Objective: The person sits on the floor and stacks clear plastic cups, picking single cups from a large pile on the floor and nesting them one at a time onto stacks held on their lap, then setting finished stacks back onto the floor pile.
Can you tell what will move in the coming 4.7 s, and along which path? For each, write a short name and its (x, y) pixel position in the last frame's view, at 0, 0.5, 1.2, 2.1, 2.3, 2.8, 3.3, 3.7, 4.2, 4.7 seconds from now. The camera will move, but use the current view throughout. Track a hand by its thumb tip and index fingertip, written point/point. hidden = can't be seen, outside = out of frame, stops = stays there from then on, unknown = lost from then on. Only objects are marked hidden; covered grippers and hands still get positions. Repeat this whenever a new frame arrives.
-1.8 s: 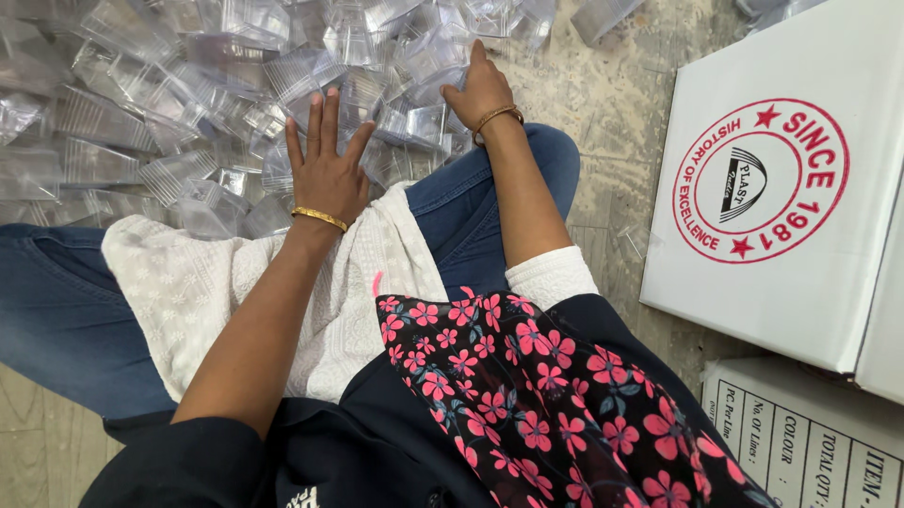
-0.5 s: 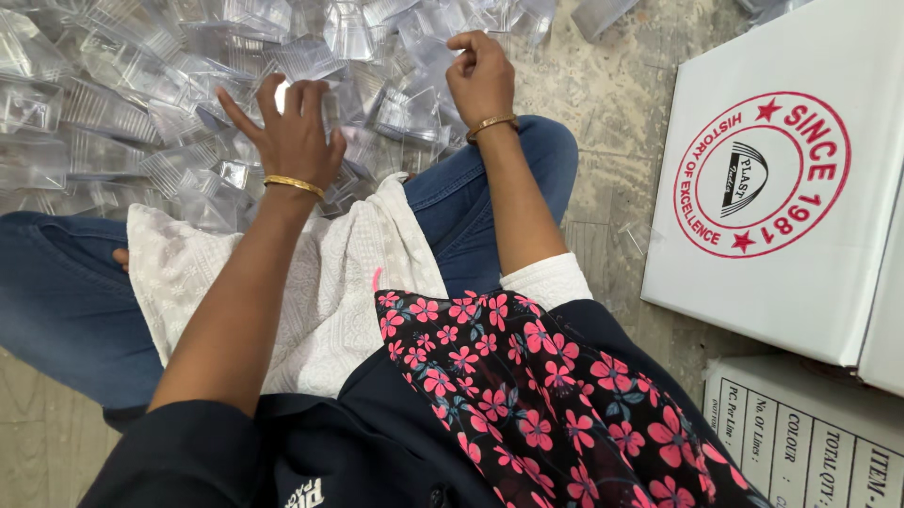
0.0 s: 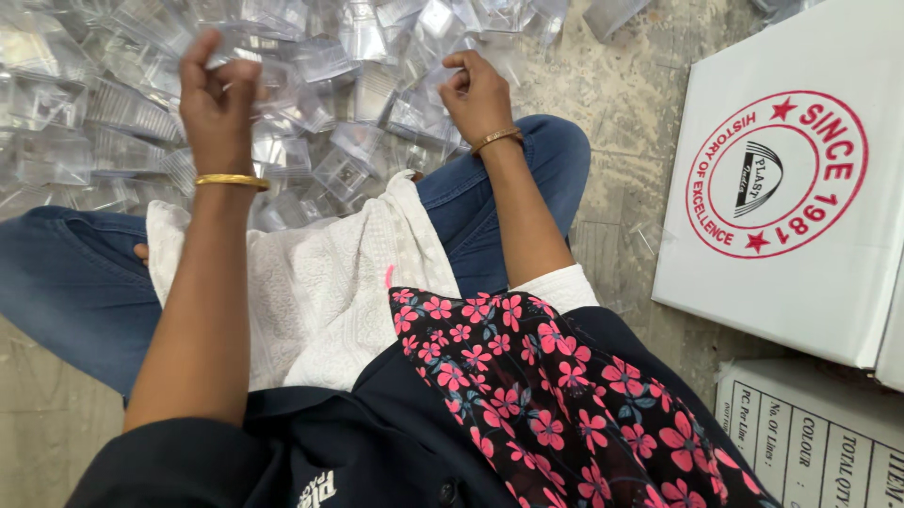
stack of clear plastic cups: (257, 73) (267, 185) (242, 179) (248, 185) (241, 177) (244, 187) (246, 191) (251, 187) (272, 193) (268, 189)
clear plastic cup: hidden (415, 49) (321, 135) (261, 177) hidden hidden hidden hidden hidden hidden
clear plastic cup: hidden hidden hidden hidden hidden (385, 81) (377, 88) (348, 100) (321, 163) hidden
left hand: (253, 69)/(227, 38) (252, 154)/(281, 129) (230, 147)/(243, 122) (254, 159)/(257, 122) (231, 143)/(249, 131) (232, 143)/(252, 139) (236, 147)/(255, 141) (241, 140)/(262, 134) (268, 163)/(283, 135) (246, 150)/(269, 159)
right hand: (440, 82)/(446, 57) (433, 69)/(435, 49) (350, 138)/(335, 130) (267, 168)/(251, 158) (342, 61)/(354, 42) (392, 51)/(403, 42) (378, 54)/(383, 44) (354, 88)/(360, 81) (328, 147)/(326, 142) (464, 50)/(497, 32)

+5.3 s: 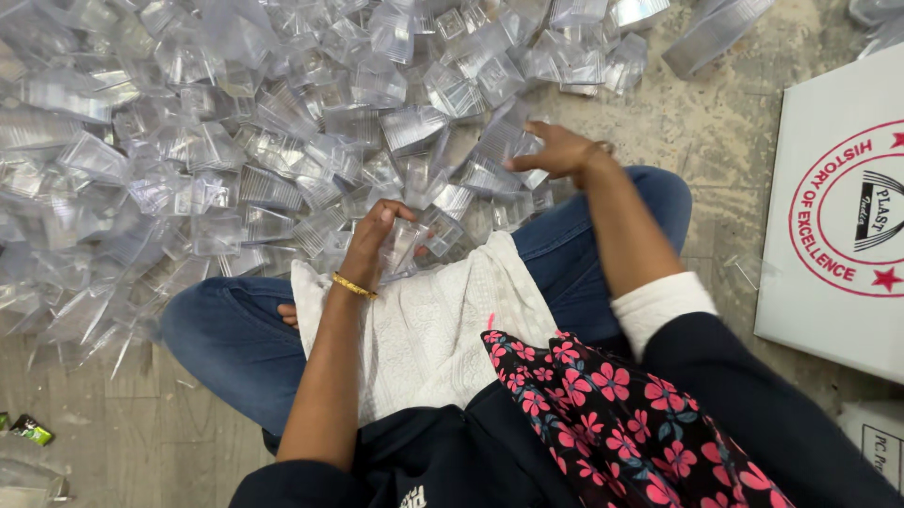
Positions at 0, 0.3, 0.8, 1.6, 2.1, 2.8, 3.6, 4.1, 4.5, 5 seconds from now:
stack of clear plastic cups: (403, 247) (411, 243) (471, 203) (468, 205) (471, 205) (449, 215) (467, 225) (479, 234) (508, 245) (484, 217)
clear plastic cup: (582, 66) (589, 62) (499, 163) (486, 180) (490, 181) hidden hidden hidden hidden hidden
left hand: (388, 211)/(409, 218) (408, 215)/(416, 225) (480, 188)/(473, 142) (467, 190)/(477, 162) (463, 189)/(474, 162) (444, 192)/(451, 169) (473, 207)/(467, 168) (480, 209)/(469, 165) (471, 234)/(482, 215) (466, 228)/(470, 199)
right hand: (506, 165)/(524, 124) (588, 80)/(608, 60) (523, 147)/(517, 145) (513, 199)/(502, 184) (525, 189)/(515, 173) (555, 166)/(553, 149) (519, 229)/(513, 209) (513, 242)/(489, 219) (535, 251)/(508, 234) (513, 215)/(504, 192)

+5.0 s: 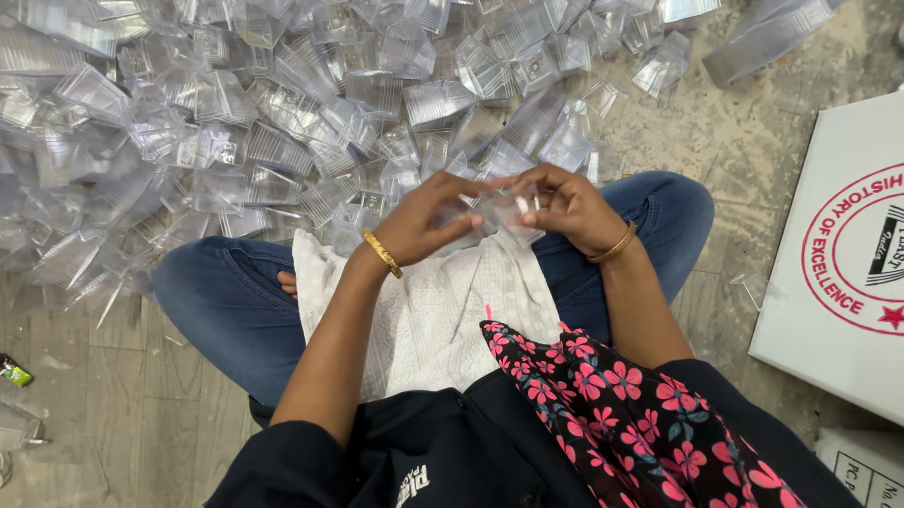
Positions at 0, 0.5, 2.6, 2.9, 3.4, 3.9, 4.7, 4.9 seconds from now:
stack of clear plastic cups: (494, 216) (474, 207) (457, 161) (478, 192) (454, 236) (457, 274) (426, 258) (418, 260)
clear plastic cup: hidden hidden outside (593, 69) (523, 181) (520, 214) (585, 161) (583, 163)
left hand: (475, 225)/(482, 195) (481, 209)/(485, 185) (452, 181)/(450, 132) (477, 208)/(475, 149) (450, 260)/(449, 193) (457, 298)/(464, 215) (427, 266)/(422, 211) (414, 265)/(407, 218)
right hand: (524, 218)/(519, 192) (586, 85)/(586, 66) outside (592, 59)/outside (537, 220)/(555, 151) (532, 254)/(556, 190) (586, 192)/(613, 139) (584, 194)/(603, 148)

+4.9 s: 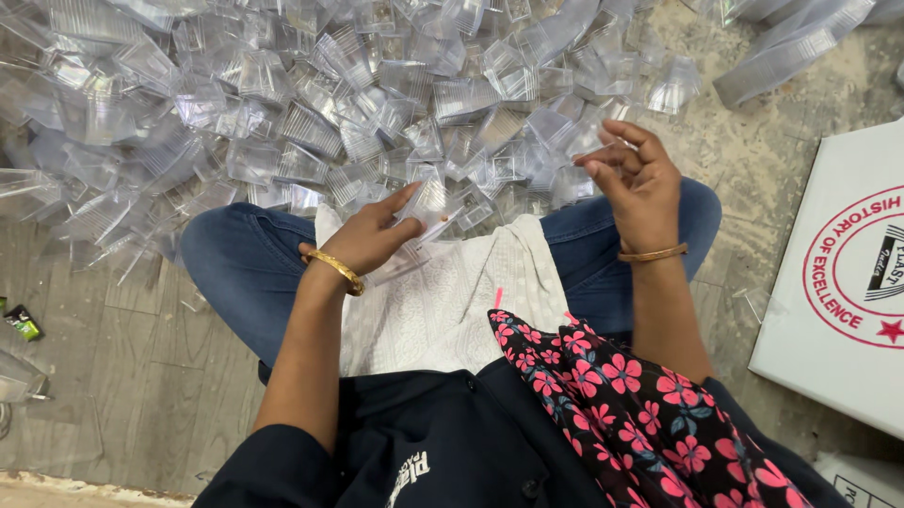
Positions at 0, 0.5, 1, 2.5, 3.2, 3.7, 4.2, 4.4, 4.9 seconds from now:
stack of clear plastic cups: (421, 226) (461, 223) (453, 215) (414, 237) (376, 257) (369, 241) (369, 238) (371, 237) (382, 242)
clear plastic cup: (589, 137) (490, 193) hidden hidden hidden hidden hidden hidden hidden
clear plastic cup: hidden hidden hidden (432, 219) (526, 248) hidden hidden hidden hidden
left hand: (417, 228)/(413, 186) (449, 232)/(470, 195) (445, 211)/(462, 167) (415, 241)/(425, 193) (357, 235)/(384, 201) (349, 205)/(362, 181) (354, 203)/(366, 183) (359, 202)/(371, 184) (381, 206)/(389, 194)
right hand: (588, 168)/(609, 123) (516, 215)/(517, 175) (554, 160)/(561, 137) (442, 250)/(444, 217) (516, 264)/(541, 233) (722, 373)/(790, 377) unknown

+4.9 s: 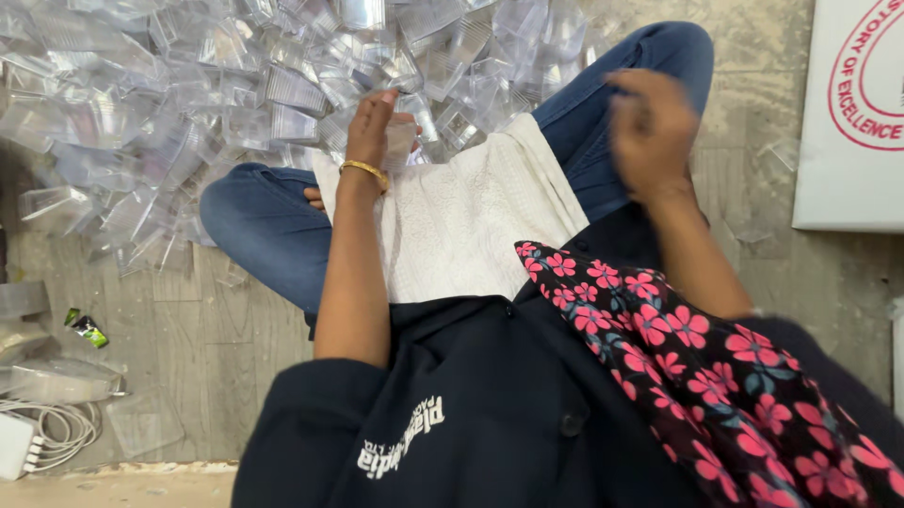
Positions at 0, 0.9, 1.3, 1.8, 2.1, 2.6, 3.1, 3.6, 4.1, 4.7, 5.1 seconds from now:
stack of clear plastic cups: (397, 141) (375, 114) (401, 105) (401, 99) (408, 118) (406, 103) (415, 105) (411, 95) (412, 98) (418, 104) (407, 97)
clear plastic cup: hidden (480, 57) (428, 77) hidden hidden hidden hidden hidden hidden hidden hidden
clear plastic cup: hidden hidden hidden (472, 60) (435, 80) hidden hidden hidden hidden hidden hidden
clear plastic cup: hidden hidden hidden hidden hidden hidden hidden hidden (509, 78) (426, 57) (416, 80)
left hand: (387, 95)/(393, 93) (372, 79)/(382, 72) (401, 91)/(410, 60) (398, 87)/(407, 64) (408, 97)/(422, 81) (401, 88)/(413, 73) (409, 97)/(413, 80) (406, 91)/(410, 71) (408, 95)/(411, 73) (411, 99)/(418, 75) (406, 87)/(414, 60)
right hand: (633, 108)/(630, 89) (477, 91)/(497, 15) (441, 65)/(441, 37) (494, 52)/(481, 36) (456, 51)/(445, 38) (469, 114)/(479, 116) (479, 91)/(488, 93) (482, 128)/(494, 97) (468, 126)/(487, 79) (448, 87)/(423, 5) (453, 101)/(426, 59)

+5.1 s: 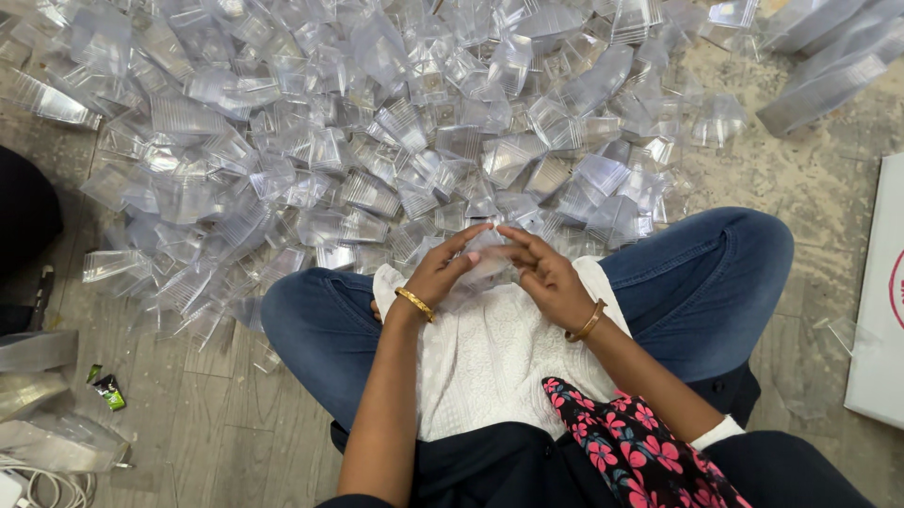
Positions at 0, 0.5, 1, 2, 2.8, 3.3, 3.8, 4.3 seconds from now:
stack of clear plastic cups: (476, 264) (479, 255) (475, 248) (484, 243) (479, 242) (472, 261) (464, 239) (457, 258)
clear plastic cup: (489, 250) (493, 240) (885, 290) hidden hidden hidden hidden hidden
clear plastic cup: hidden hidden hidden (591, 204) (580, 208) (490, 240) hidden hidden
clear plastic cup: hidden hidden hidden (555, 168) (555, 168) (555, 168) (537, 181) (519, 193)
left hand: (478, 258)/(489, 226) (478, 254)/(482, 221) (467, 248)/(472, 219) (474, 240)/(478, 211) (476, 239)/(479, 209) (476, 249)/(485, 212) (457, 229)/(461, 193) (452, 216)/(453, 217)
right hand: (523, 276)/(504, 234) (516, 248)/(504, 236) (859, 302)/(856, 302) (632, 198)/(624, 186) (601, 190)/(601, 182) (504, 216)/(502, 209) (509, 193)/(511, 178) (547, 194)/(533, 179)

